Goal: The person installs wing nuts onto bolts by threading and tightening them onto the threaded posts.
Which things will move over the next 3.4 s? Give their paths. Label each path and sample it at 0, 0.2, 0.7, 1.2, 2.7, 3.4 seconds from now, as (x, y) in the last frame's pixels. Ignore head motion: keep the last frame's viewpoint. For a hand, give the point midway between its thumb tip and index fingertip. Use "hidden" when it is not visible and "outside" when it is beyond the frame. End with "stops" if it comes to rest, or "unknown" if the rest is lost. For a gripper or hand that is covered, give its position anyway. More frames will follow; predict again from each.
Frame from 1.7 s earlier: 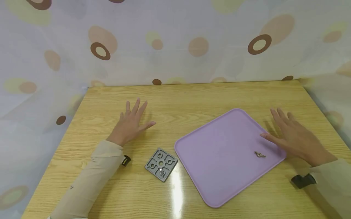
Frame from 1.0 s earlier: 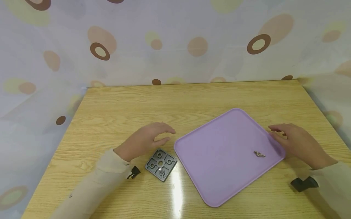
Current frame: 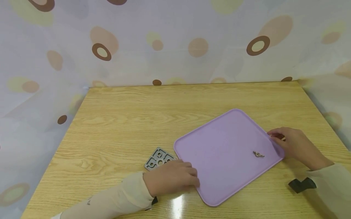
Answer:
purple plastic tray: (229, 156) (229, 156) (229, 154) (230, 149) (221, 134) (214, 127)
left hand: (198, 186) (200, 185) (199, 182) (195, 169) (183, 149) (177, 139)
right hand: (270, 136) (270, 135) (270, 135) (272, 134) (262, 129) (256, 124)

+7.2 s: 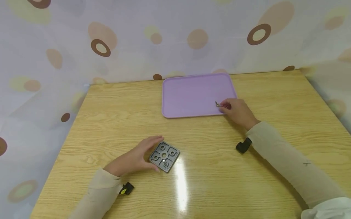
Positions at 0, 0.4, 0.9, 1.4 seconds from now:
small metal wing nut: (218, 105) (218, 105) (217, 105) (199, 117)
right hand: (222, 108) (222, 108) (221, 107) (205, 118)

